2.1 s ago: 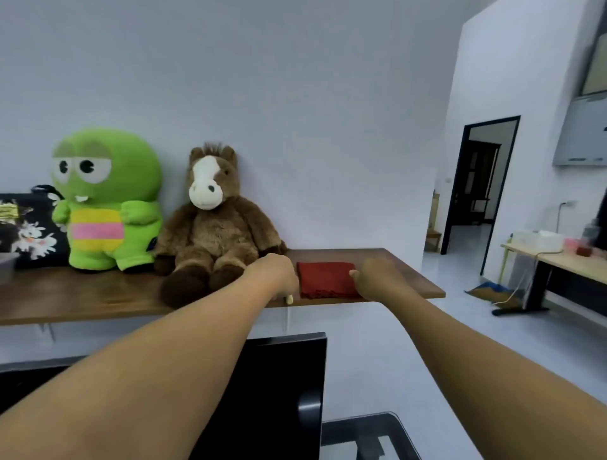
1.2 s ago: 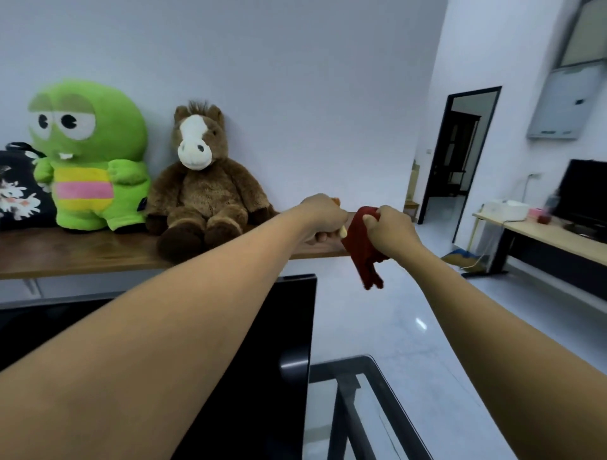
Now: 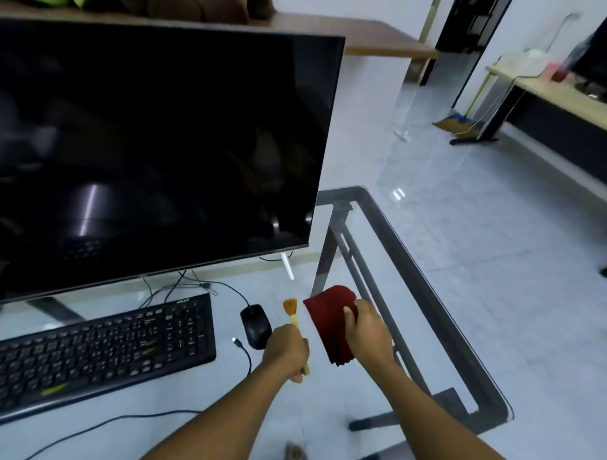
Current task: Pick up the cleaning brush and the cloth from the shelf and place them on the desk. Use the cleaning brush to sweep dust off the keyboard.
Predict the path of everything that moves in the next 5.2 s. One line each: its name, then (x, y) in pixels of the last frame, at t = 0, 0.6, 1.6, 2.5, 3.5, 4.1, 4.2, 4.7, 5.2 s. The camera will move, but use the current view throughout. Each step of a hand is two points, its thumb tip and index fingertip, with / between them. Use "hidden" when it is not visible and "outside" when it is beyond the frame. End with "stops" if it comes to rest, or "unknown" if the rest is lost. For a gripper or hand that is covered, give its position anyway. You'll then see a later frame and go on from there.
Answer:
small brush with yellow handle and brown bristles: (297, 330) (295, 333) (54, 319) outside outside (17, 318) outside outside outside
dark red cloth: (332, 321) (351, 316) (334, 322) stops
left hand: (304, 350)/(300, 358) (296, 324)/(286, 341) outside outside outside outside outside outside outside
right hand: (349, 304)/(353, 302) (310, 321)/(318, 312) (72, 297)/(70, 302) outside outside (25, 308)/(19, 312) (12, 333)/(9, 338) outside outside

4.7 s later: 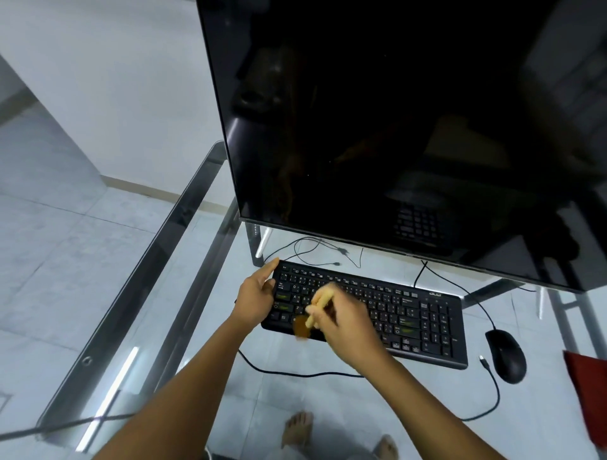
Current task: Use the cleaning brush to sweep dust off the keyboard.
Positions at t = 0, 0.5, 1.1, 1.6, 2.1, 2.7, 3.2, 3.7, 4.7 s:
small brush with yellow handle and brown bristles: (315, 313) (305, 310) (331, 251) (367, 272) (380, 281) (389, 311) (403, 329) (412, 290) (469, 318)
left hand: (267, 282)/(277, 259) (268, 281)/(278, 259) (269, 281)/(277, 259) (276, 270)/(280, 258) (287, 277)/(283, 257) (338, 289)/(338, 268) (354, 284)/(352, 264) (356, 292)/(370, 266) (401, 306)/(388, 280)
right hand: (313, 301)/(320, 307) (307, 294)/(312, 301) (330, 248)/(327, 253) (371, 268)/(367, 271) (386, 281)/(381, 284) (401, 307)/(397, 311) (409, 313)/(409, 320) (417, 281)/(416, 288) (480, 317)/(476, 320)

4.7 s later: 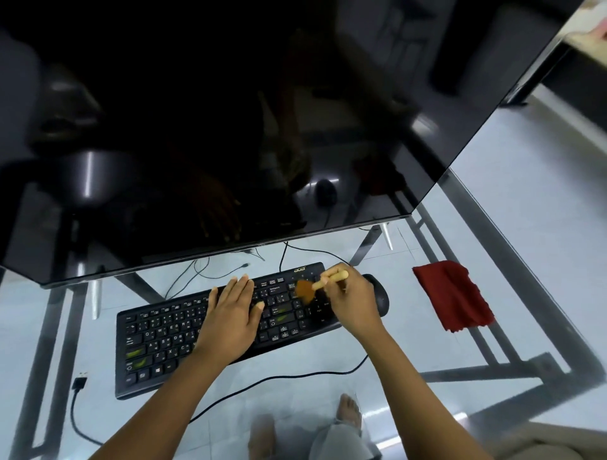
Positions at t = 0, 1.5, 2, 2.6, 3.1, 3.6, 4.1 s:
small brush with yellow handle and brown bristles: (321, 284) (338, 290) (320, 273) (281, 276) (261, 314) (254, 288) (237, 309)
left hand: (262, 300)/(250, 277) (259, 302)/(250, 275) (256, 307)/(251, 277) (262, 323)/(242, 290) (248, 357)/(212, 314) (240, 355)/(209, 315) (227, 351)/(197, 317)
right hand: (329, 278)/(326, 282) (341, 289)/(336, 287) (323, 269)/(318, 268) (291, 271)/(287, 277) (265, 296)/(265, 303) (260, 281)/(256, 287) (245, 302)/(238, 307)

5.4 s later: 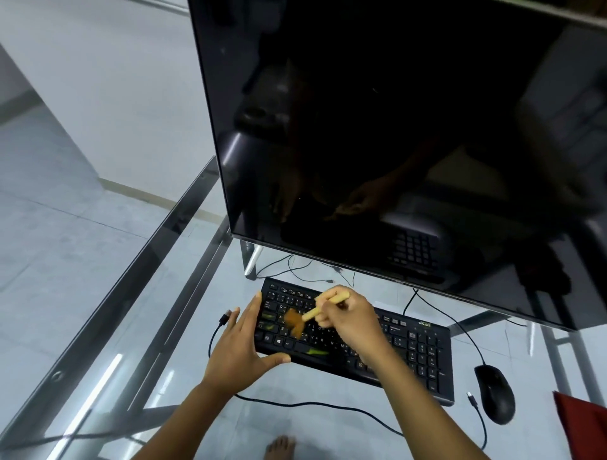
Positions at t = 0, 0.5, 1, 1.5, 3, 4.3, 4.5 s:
small brush with yellow handle and brown bristles: (315, 311) (292, 298) (309, 299) (336, 326) (318, 332) (308, 294) (309, 302)
right hand: (325, 300)/(319, 302) (301, 292)/(291, 292) (315, 298)/(307, 297) (345, 318)/(338, 322) (327, 319)/(324, 323) (313, 290)/(306, 291) (313, 294)/(308, 297)

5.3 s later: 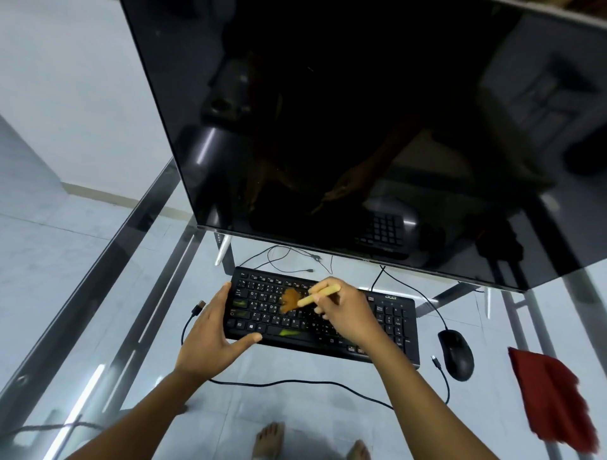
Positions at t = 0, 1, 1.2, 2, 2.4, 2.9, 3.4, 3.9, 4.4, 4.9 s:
small brush with yellow handle and brown bristles: (309, 299) (343, 335) (359, 307) (371, 300) (414, 296) (432, 308) (431, 306) (437, 318) (446, 337) (433, 337)
left hand: (261, 334)/(232, 280) (308, 304)/(308, 275) (308, 303)/(307, 275) (324, 307)/(317, 275) (357, 350)/(353, 290) (353, 343)/(347, 301) (354, 350)/(348, 302) (356, 349)/(350, 300) stops
right hand: (319, 292)/(312, 293) (350, 325)/(348, 327) (365, 303)/(361, 305) (383, 294)/(380, 297) (415, 297)/(411, 298) (436, 305)/(435, 307) (435, 303)/(430, 304) (439, 315)/(435, 318) (448, 332)/(443, 334) (437, 329)/(432, 332)

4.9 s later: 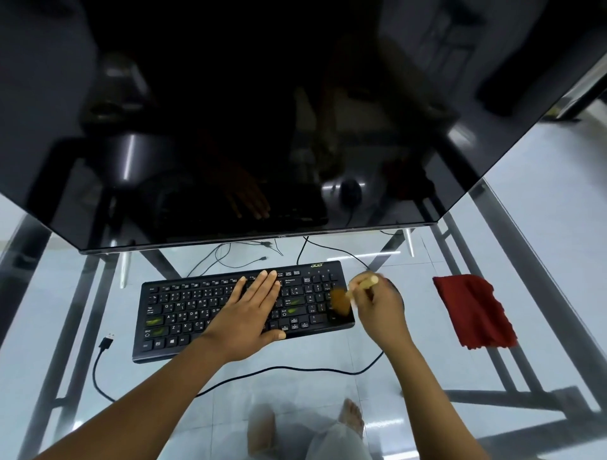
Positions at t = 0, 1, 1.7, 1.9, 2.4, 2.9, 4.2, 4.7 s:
small brush with yellow handle and brown bristles: (354, 292) (333, 273) (351, 303) (370, 291) (335, 269) (286, 275) (217, 288) (196, 297)
left hand: (286, 330)/(277, 278) (286, 329)/(277, 278) (287, 330)/(277, 279) (288, 329)/(278, 277) (269, 335)/(246, 287) (199, 331)/(156, 292) (186, 348)/(126, 304) (187, 347)/(127, 304)
right hand: (356, 283)/(352, 288) (339, 262)/(336, 259) (361, 299)/(353, 302) (368, 293)/(361, 289) (333, 272)/(322, 266) (289, 276)/(279, 276) (221, 285)/(211, 284) (197, 288)/(193, 290)

